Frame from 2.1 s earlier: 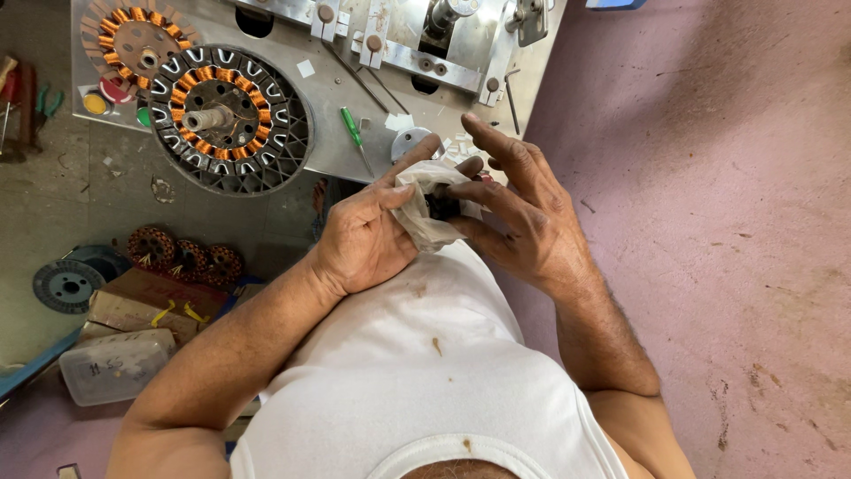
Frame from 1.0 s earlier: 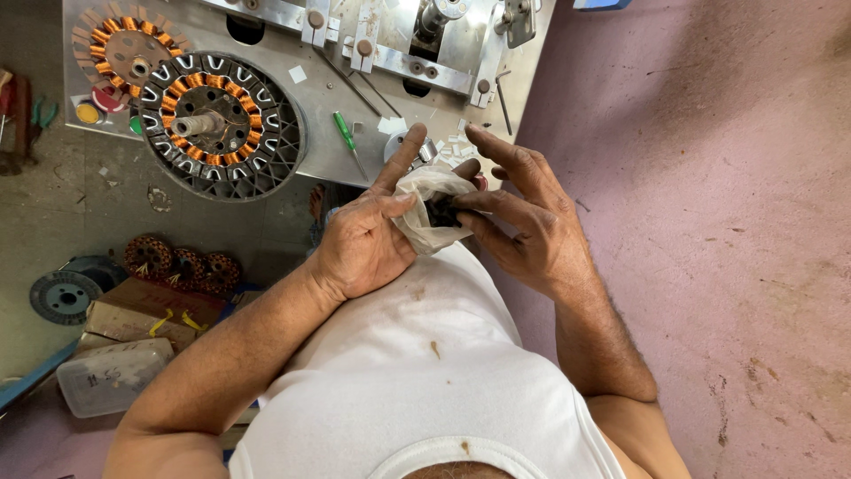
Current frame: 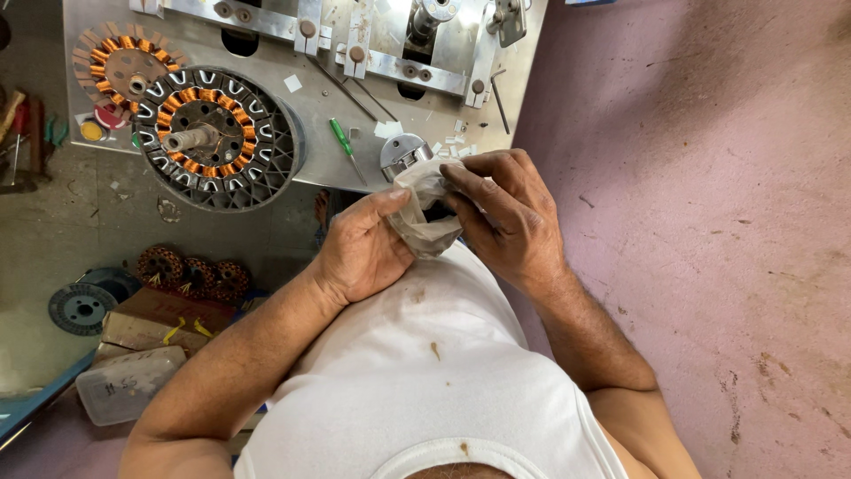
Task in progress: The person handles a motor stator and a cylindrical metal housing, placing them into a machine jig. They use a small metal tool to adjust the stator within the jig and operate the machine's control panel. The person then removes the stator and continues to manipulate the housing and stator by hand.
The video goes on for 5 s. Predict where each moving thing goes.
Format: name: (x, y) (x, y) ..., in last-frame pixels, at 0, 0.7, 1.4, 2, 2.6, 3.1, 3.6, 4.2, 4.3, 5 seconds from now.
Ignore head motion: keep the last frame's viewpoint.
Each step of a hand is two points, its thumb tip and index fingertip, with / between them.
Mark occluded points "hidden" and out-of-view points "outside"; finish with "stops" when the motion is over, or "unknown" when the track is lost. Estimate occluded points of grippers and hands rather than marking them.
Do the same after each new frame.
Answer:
small plastic bag of bolts: (427, 208) (426, 209) (427, 205) (439, 171) outside hidden hidden hidden hidden hidden
cylindrical metal housing: (403, 154) (403, 154) (403, 154) (403, 154) (403, 154) (403, 154) (403, 154) (433, 137) (435, 136) (441, 135)
black socket bolt: hidden hidden (470, 189) (529, 160) hidden hidden hidden (475, 164) (475, 169) (448, 155)
left hand: (398, 189)/(441, 187) (398, 188)/(442, 176) (388, 175)/(440, 165) (369, 107)/(446, 106) outside (334, 112)/(358, 101) (370, 156)/(365, 143) (428, 178)/(430, 116) (429, 176)/(432, 115) (434, 174)/(438, 117)
right hand: (445, 196)/(446, 169) (438, 208)/(443, 191) (482, 191)/(470, 188) (532, 162)/(531, 150) outside unknown

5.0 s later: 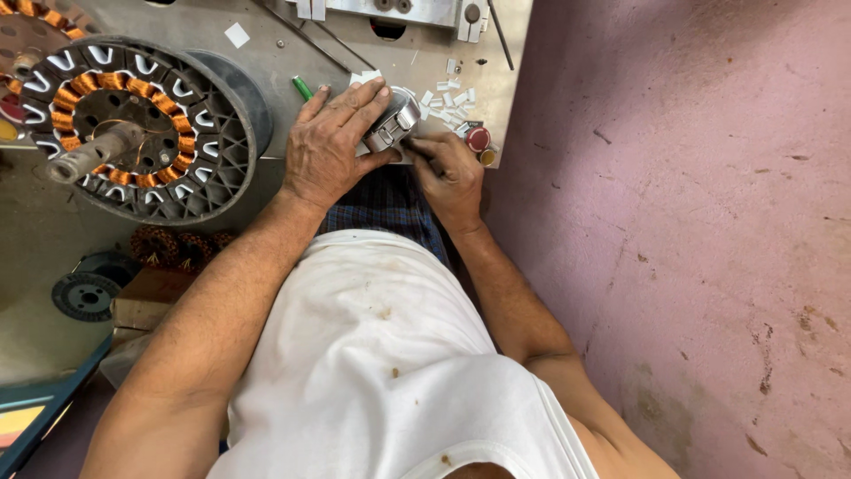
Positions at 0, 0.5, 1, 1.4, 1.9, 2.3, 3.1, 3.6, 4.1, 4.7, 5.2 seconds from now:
short L-shaped hex key: (500, 33) (500, 33) (503, 34) (516, 21) (432, 158) (419, 179) (411, 192) (424, 157) (424, 182) (416, 177) (414, 188)
right hand: (411, 152)/(415, 142) (406, 158)/(410, 151) (495, 71)/(500, 68) (514, 36)/(521, 31) (427, 155)/(433, 145) (404, 168)/(413, 160) (396, 166)/(412, 161) (400, 158)/(414, 148) (397, 163)/(416, 157) (395, 165)/(414, 162) (391, 167)/(411, 163)

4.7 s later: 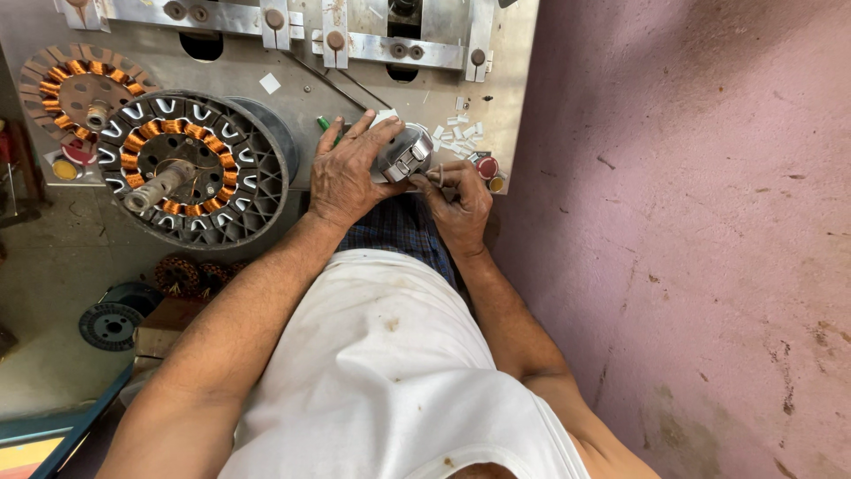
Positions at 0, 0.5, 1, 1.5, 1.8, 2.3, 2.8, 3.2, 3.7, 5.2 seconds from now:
short L-shaped hex key: (437, 181) (437, 189) (438, 176) (455, 182) (450, 185) (445, 167) (470, 166) (517, 85) (458, 109) (411, 119)
small dark screw: (487, 98) (487, 98) (487, 98) (487, 98) (487, 98) (487, 98) (487, 98) (496, 98) (448, 121) (401, 136)
left hand: (416, 189)/(398, 126) (413, 190)/(399, 127) (416, 189)/(401, 124) (414, 183)/(401, 124) (415, 185)/(401, 124) (420, 189)/(400, 126) (413, 188)/(396, 127) (397, 179)/(387, 133) (434, 158)/(361, 113) (436, 157)/(378, 127)
right hand: (416, 181)/(433, 177) (412, 182)/(430, 177) (416, 181)/(429, 173) (419, 184)/(431, 173) (426, 183)/(432, 173) (423, 176)/(428, 170) (442, 170)/(446, 157) (496, 105)/(499, 89) (457, 127)/(449, 108) (414, 120)/(407, 109)

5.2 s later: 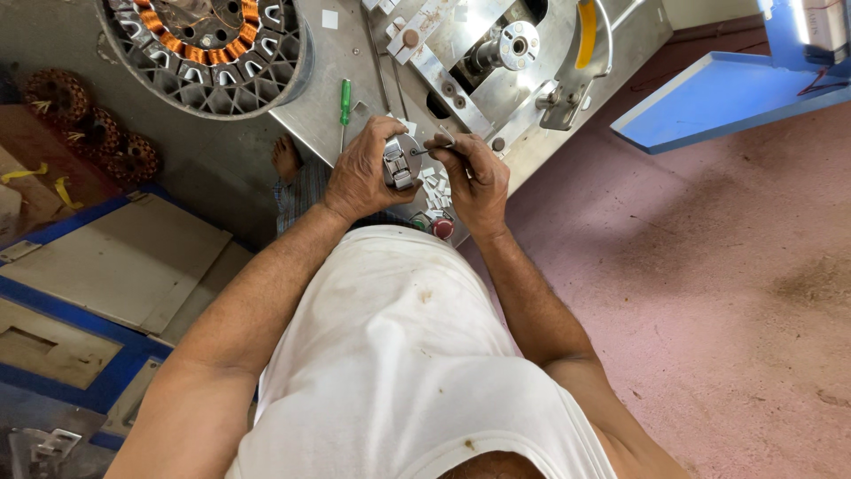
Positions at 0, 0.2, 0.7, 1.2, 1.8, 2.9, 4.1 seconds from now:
right hand: (437, 151)/(440, 139) (434, 149)/(437, 136) (413, 159)/(424, 154) (415, 156)/(424, 143) (414, 157)/(422, 146) (413, 158)/(427, 154) (454, 146)/(419, 131)

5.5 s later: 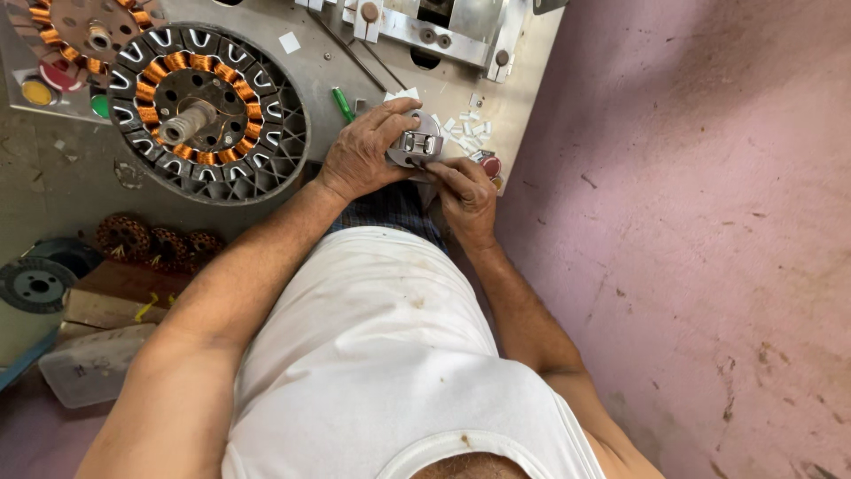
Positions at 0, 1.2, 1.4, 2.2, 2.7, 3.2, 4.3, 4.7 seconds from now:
cylindrical metal housing: (418, 141) (412, 147) (414, 148) (410, 147) (420, 136) (401, 132) outside outside
short L-shaped hex key: (428, 168) (423, 176) (425, 175) (412, 184) (518, 105) (503, 96) stops
left hand: (427, 178)/(415, 122) (420, 178)/(409, 130) (420, 182)/(413, 133) (413, 176)/(406, 126) (398, 175)/(393, 112) (373, 157)/(376, 132) outside outside
right hand: (429, 175)/(429, 163) (417, 184)/(418, 174) (426, 184)/(425, 174) (415, 183)/(428, 184) (529, 91)/(536, 89) (422, 152)/(415, 117) outside outside

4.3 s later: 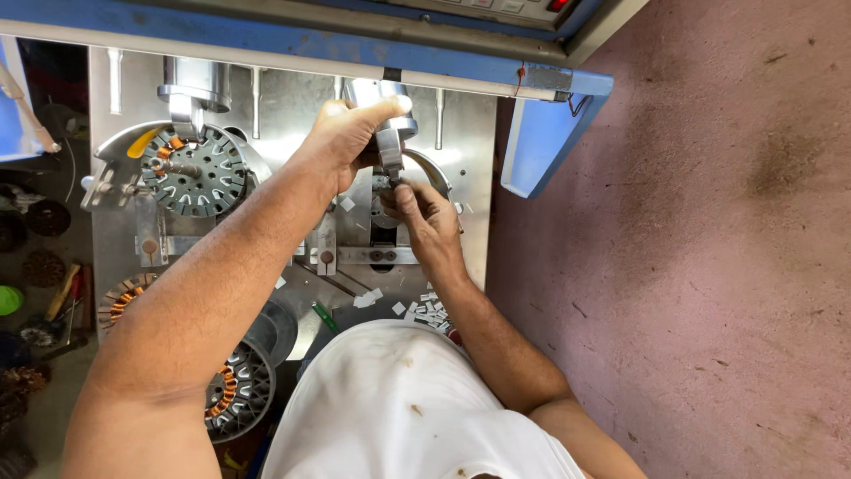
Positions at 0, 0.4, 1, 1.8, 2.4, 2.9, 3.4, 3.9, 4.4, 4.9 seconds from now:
cylindrical metal housing: (383, 117) (394, 126) (390, 132) (390, 130) (393, 143) (388, 132) (383, 119) (378, 105) stops
left hand: (402, 105)/(390, 111) (409, 105)/(398, 114) (409, 113)/(404, 100) (404, 99)/(402, 100) (408, 83)/(399, 83) unknown
right hand: (398, 190)/(392, 185) (392, 165)/(386, 167) (383, 163)/(379, 170) (384, 159)/(377, 165) (387, 160)/(378, 167) (376, 305)/(370, 290) (319, 334)/(319, 326) (407, 238)/(414, 231) (381, 87)/(384, 72) (394, 64)/(402, 59)

